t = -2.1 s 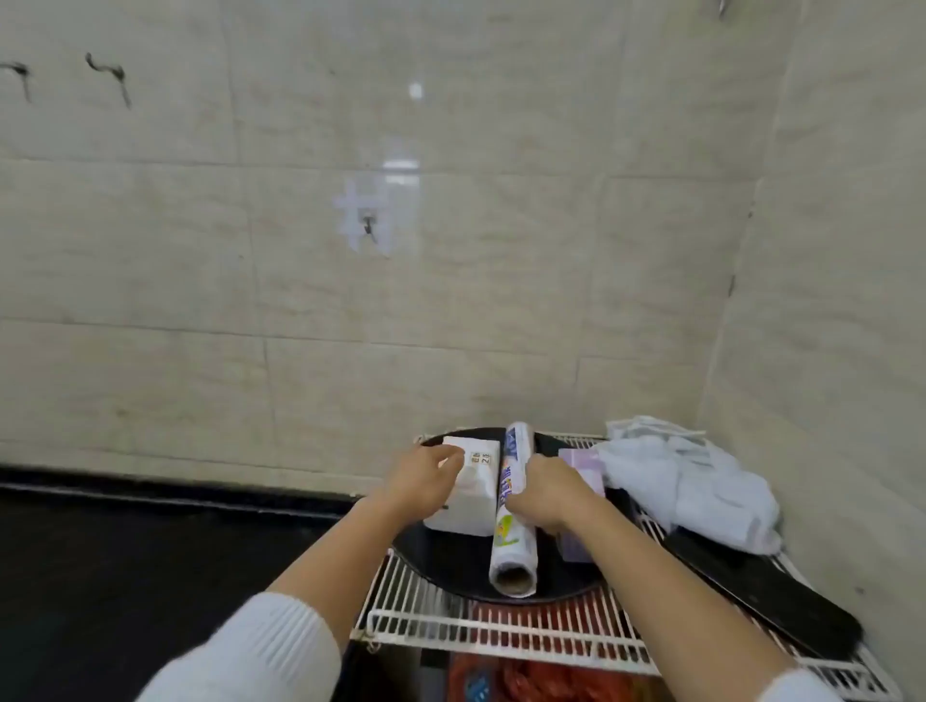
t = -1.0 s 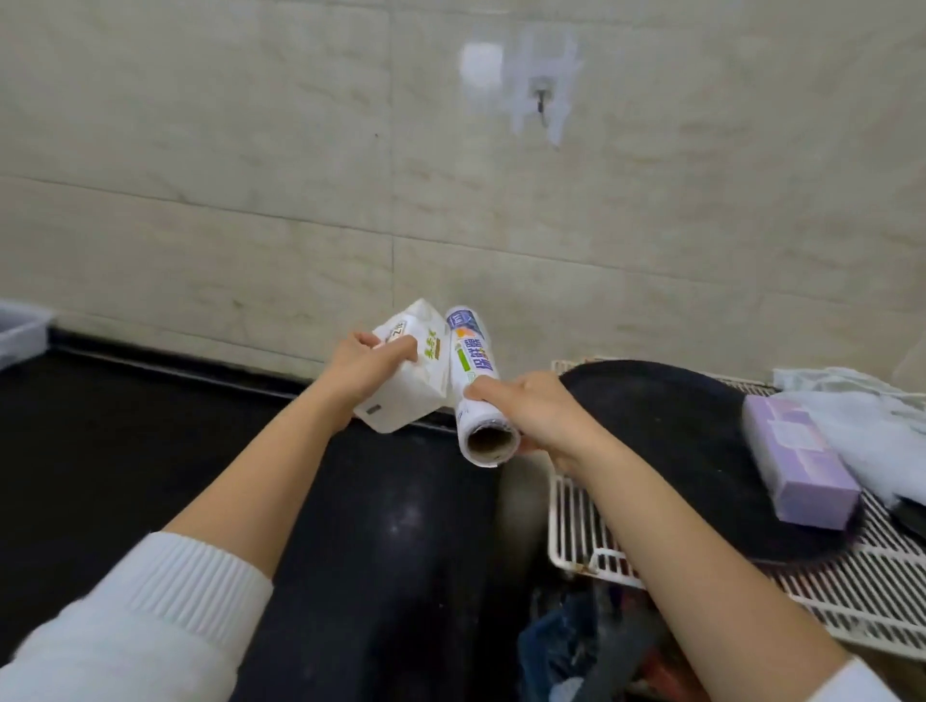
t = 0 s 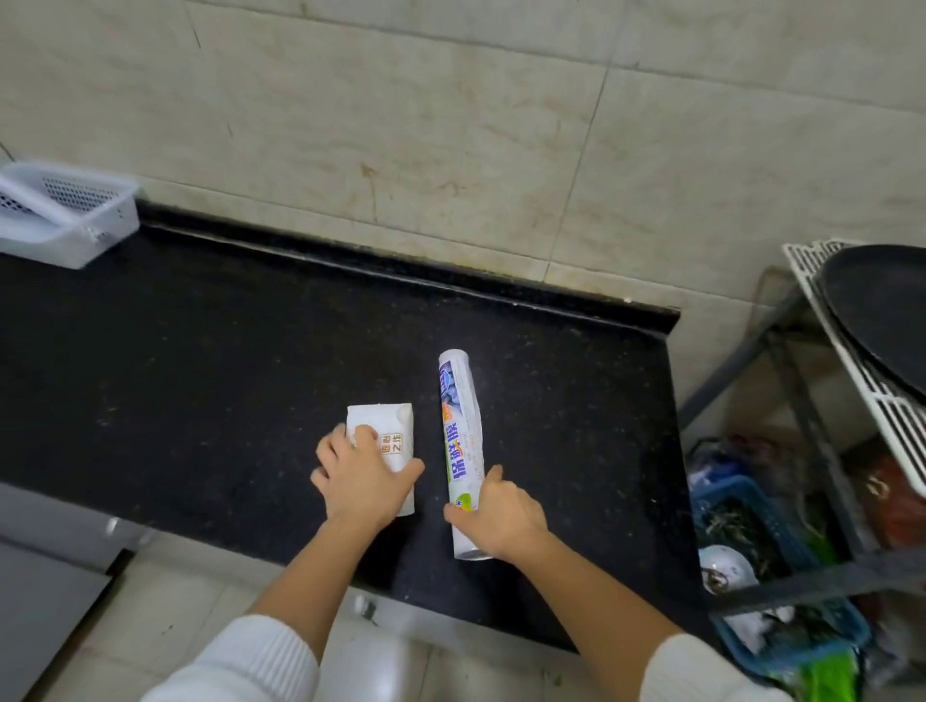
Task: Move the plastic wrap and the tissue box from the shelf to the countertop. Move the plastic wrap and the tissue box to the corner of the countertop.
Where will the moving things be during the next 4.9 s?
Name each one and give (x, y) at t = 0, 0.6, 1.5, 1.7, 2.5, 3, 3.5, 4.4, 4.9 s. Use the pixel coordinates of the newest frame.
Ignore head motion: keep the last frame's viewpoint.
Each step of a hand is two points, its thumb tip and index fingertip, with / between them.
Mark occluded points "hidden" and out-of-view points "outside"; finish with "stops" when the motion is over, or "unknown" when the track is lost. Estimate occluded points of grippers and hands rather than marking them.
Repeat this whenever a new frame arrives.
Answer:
full white tissue pack: (382, 456) (381, 453) (381, 453) (381, 453) (381, 453) (376, 456) (301, 423) outside outside
thick plastic wrap roll: (463, 452) (453, 428) (453, 428) (453, 428) (453, 428) (441, 453) (385, 419) (0, 324) outside
purple cardboard box: outside outside outside (908, 250) (527, 460) stops
left hand: (418, 461)/(376, 437) (828, 316)/(796, 284) outside/(904, 324) (796, 327)/(772, 302) (316, 487)/(316, 492) (394, 447)/(358, 415) (328, 420)/(283, 384) outside outside
right hand: (447, 503)/(499, 464) (898, 339)/(922, 301) outside (925, 289)/outside (503, 504)/(549, 460) (428, 455)/(463, 436) (376, 419)/(386, 431) outside/(19, 338) outside

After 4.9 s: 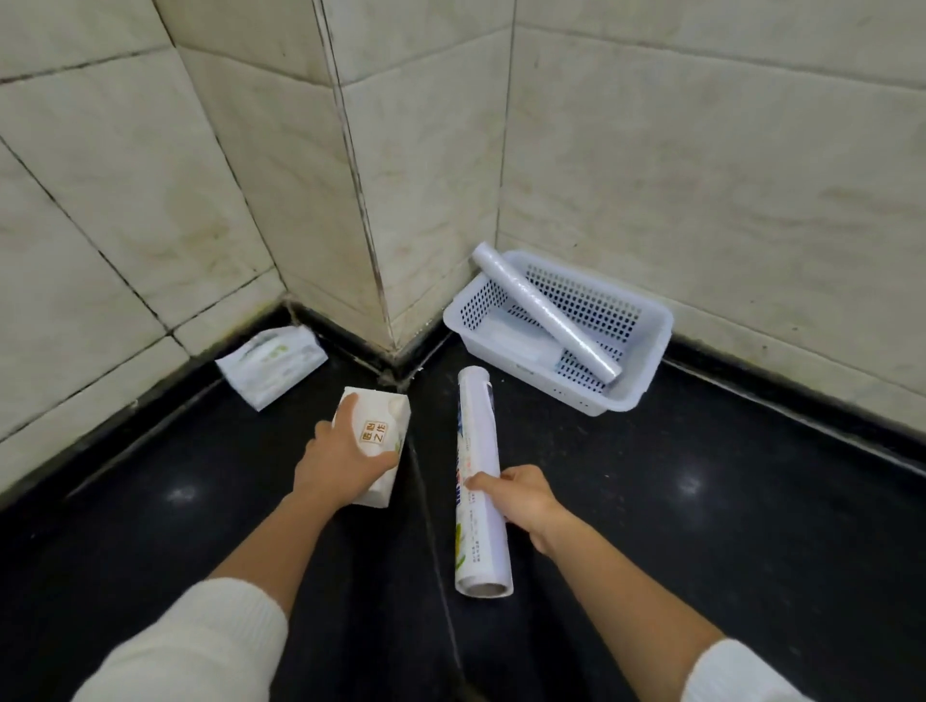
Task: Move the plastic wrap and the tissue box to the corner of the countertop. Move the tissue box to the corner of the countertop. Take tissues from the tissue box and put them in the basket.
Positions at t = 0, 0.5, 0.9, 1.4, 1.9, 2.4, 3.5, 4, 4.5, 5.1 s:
full white tissue pack: (370, 441) (336, 417) (325, 419) stops
thick plastic wrap roll: (479, 481) (455, 466) (463, 461) hidden hidden hidden (460, 492) stops
purple cardboard box: outside outside outside outside outside outside outside (586, 486) (540, 421) (522, 408)
left hand: (396, 453)/(348, 392) (351, 435)/(326, 377) (495, 480)/(495, 442) outside outside outside outside (552, 499)/(577, 502) (562, 445)/(522, 395) (519, 455)/(505, 390)
right hand: (465, 481)/(478, 489) (438, 476)/(468, 476) (554, 520)/(584, 510) outside outside outside outside (594, 521)/(597, 478) (608, 355)/(581, 371) (571, 382)/(564, 367)

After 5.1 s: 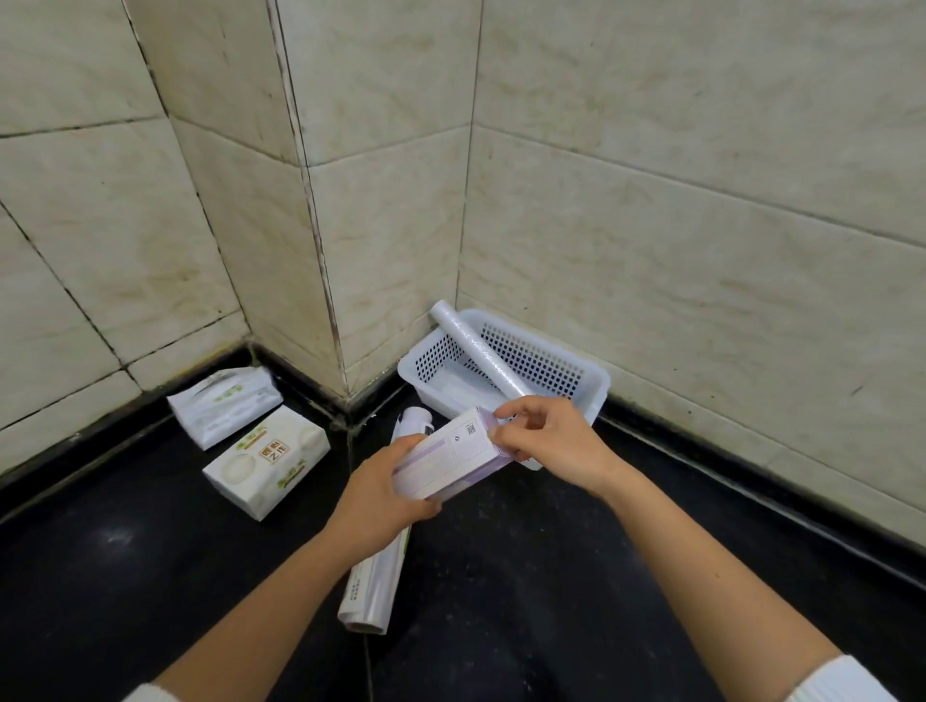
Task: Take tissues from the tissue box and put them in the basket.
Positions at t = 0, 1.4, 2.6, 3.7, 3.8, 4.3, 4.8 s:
purple cardboard box: (450, 457) (456, 478) (473, 459) (605, 590) (597, 586) stops
folded bundle of clear plastic bags: hidden (503, 462) (535, 484) (597, 400) (579, 391) (497, 416) (480, 398)
left hand: (443, 503)/(436, 439) (426, 526)/(445, 457) (422, 469)/(452, 418) (571, 582)/(591, 543) (538, 503)/(546, 464) (478, 427)/(457, 388) (427, 407)/(410, 377)
right hand: (490, 434)/(490, 421) (497, 490)/(473, 438) (533, 512)/(536, 490) (604, 434)/(605, 445) (590, 422)/(597, 433) (519, 438)/(518, 403) (518, 411)/(508, 406)

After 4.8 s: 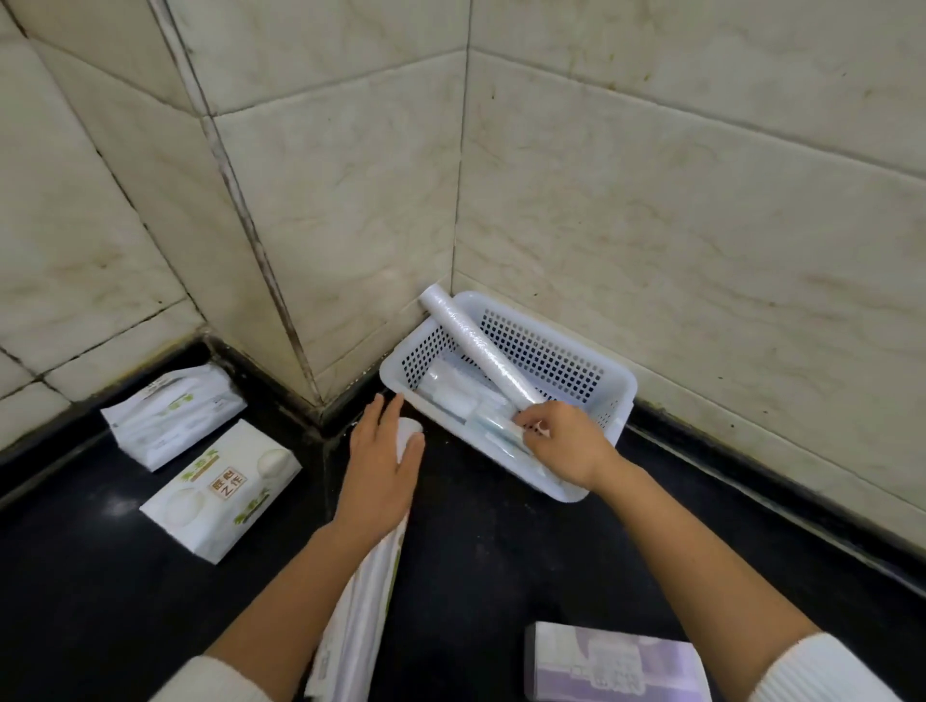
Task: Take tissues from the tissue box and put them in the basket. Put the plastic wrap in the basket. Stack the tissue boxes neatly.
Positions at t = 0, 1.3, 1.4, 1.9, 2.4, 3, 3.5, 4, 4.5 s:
full white tissue pack: (221, 489) (221, 489) (221, 489) (221, 489) (221, 489) (221, 489) (230, 486) (226, 465) (209, 412)
thick plastic wrap roll: (370, 572) (417, 562) (436, 575) (503, 378) (484, 361) (493, 374) stops
printed paper sleeve of plastic wrap: hidden (374, 594) (379, 581) (412, 509) stops
opened crumpled tissue pack: (174, 414) (174, 414) (174, 414) (174, 414) (174, 414) (174, 414) (174, 414) (193, 393) (190, 365)
left hand: (415, 430)/(395, 390) (321, 623)/(339, 582) (325, 626)/(342, 584) (427, 436)/(395, 386) (466, 420)/(436, 380) (322, 408)/(310, 372) (168, 463)/(149, 429) (129, 398)/(135, 394) (126, 379)/(130, 373)
right hand: (528, 430)/(515, 420) (381, 570)/(406, 566) (408, 581)/(427, 585) (497, 403)/(517, 387) (499, 403)/(510, 377) (389, 389)/(401, 363) (241, 510)/(236, 461) (228, 487)/(234, 441) (202, 406)/(215, 386)

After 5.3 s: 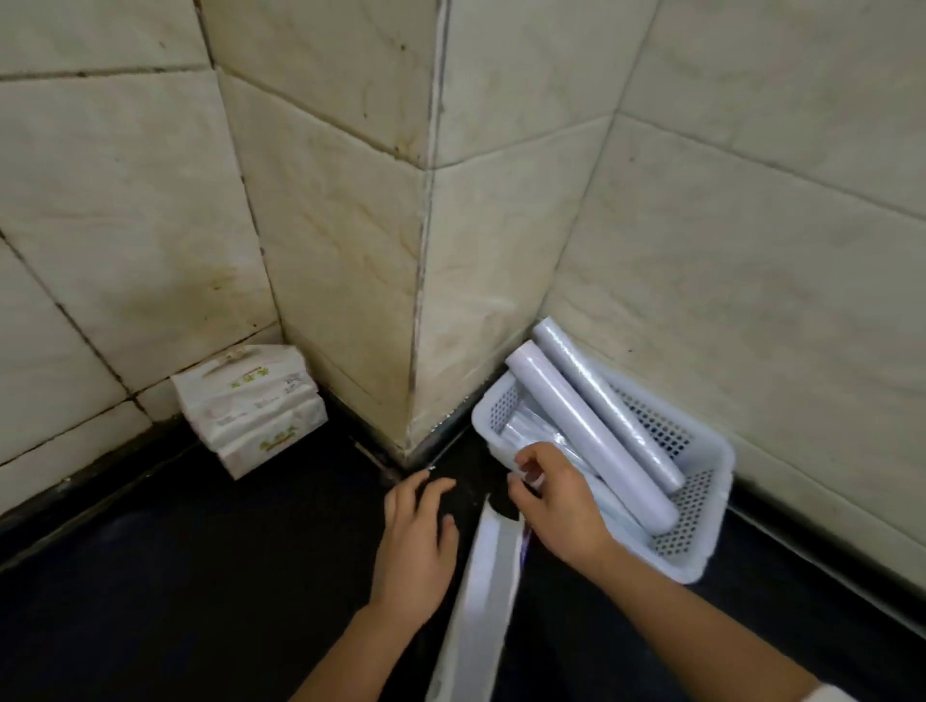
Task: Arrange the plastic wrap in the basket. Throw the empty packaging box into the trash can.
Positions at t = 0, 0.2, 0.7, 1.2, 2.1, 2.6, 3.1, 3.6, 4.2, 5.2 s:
thick plastic wrap roll: (592, 437) (592, 437) (572, 419) (625, 370) (580, 382) (591, 392) stops
printed paper sleeve of plastic wrap: (483, 601) (483, 601) (483, 601) (483, 601) (483, 601) (483, 601) (483, 601) (483, 601) (483, 601) (493, 626)
thin plastic wrap roll: (609, 405) (609, 405) (609, 405) (605, 407) (578, 418) stops
folded bundle of clear plastic bags: (557, 452) (557, 452) (557, 452) (557, 452) (557, 452) (574, 498) (570, 492) (634, 409) (641, 497) hidden
folded bundle of clear plastic bags: hidden hidden hidden (588, 452) (588, 452) (564, 443) (560, 458) (604, 511) (537, 443) (581, 493)
left hand: (450, 509)/(452, 470) (526, 475)/(514, 433) (550, 462)/(533, 412) (591, 419)/(599, 371) (566, 436)/(580, 414) (538, 419)/(553, 395) (535, 452)/(557, 433) (594, 486)/(594, 462) (508, 434)/(519, 427) outside/(475, 667)
right hand: (510, 479)/(516, 468) (590, 445)/(597, 430) (585, 448)/(592, 434) (632, 406)/(635, 373) (599, 444)/(612, 394) (601, 530)/(605, 499) (597, 508)/(596, 499) (641, 433)/(642, 430) (524, 457)/(532, 431) outside

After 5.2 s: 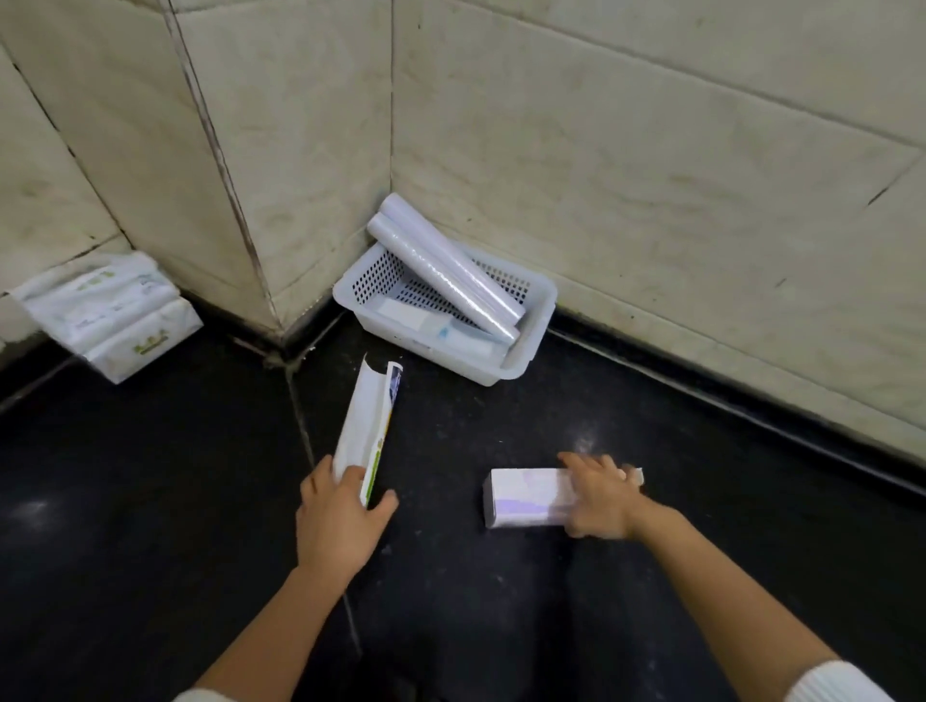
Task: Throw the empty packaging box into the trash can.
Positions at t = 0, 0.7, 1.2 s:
purple cardboard box: (547, 496) outside outside
printed paper sleeve of plastic wrap: (366, 430) outside hidden
left hand: (390, 491)/(365, 472) outside unknown
right hand: (570, 528)/(562, 459) outside/(459, 671) outside

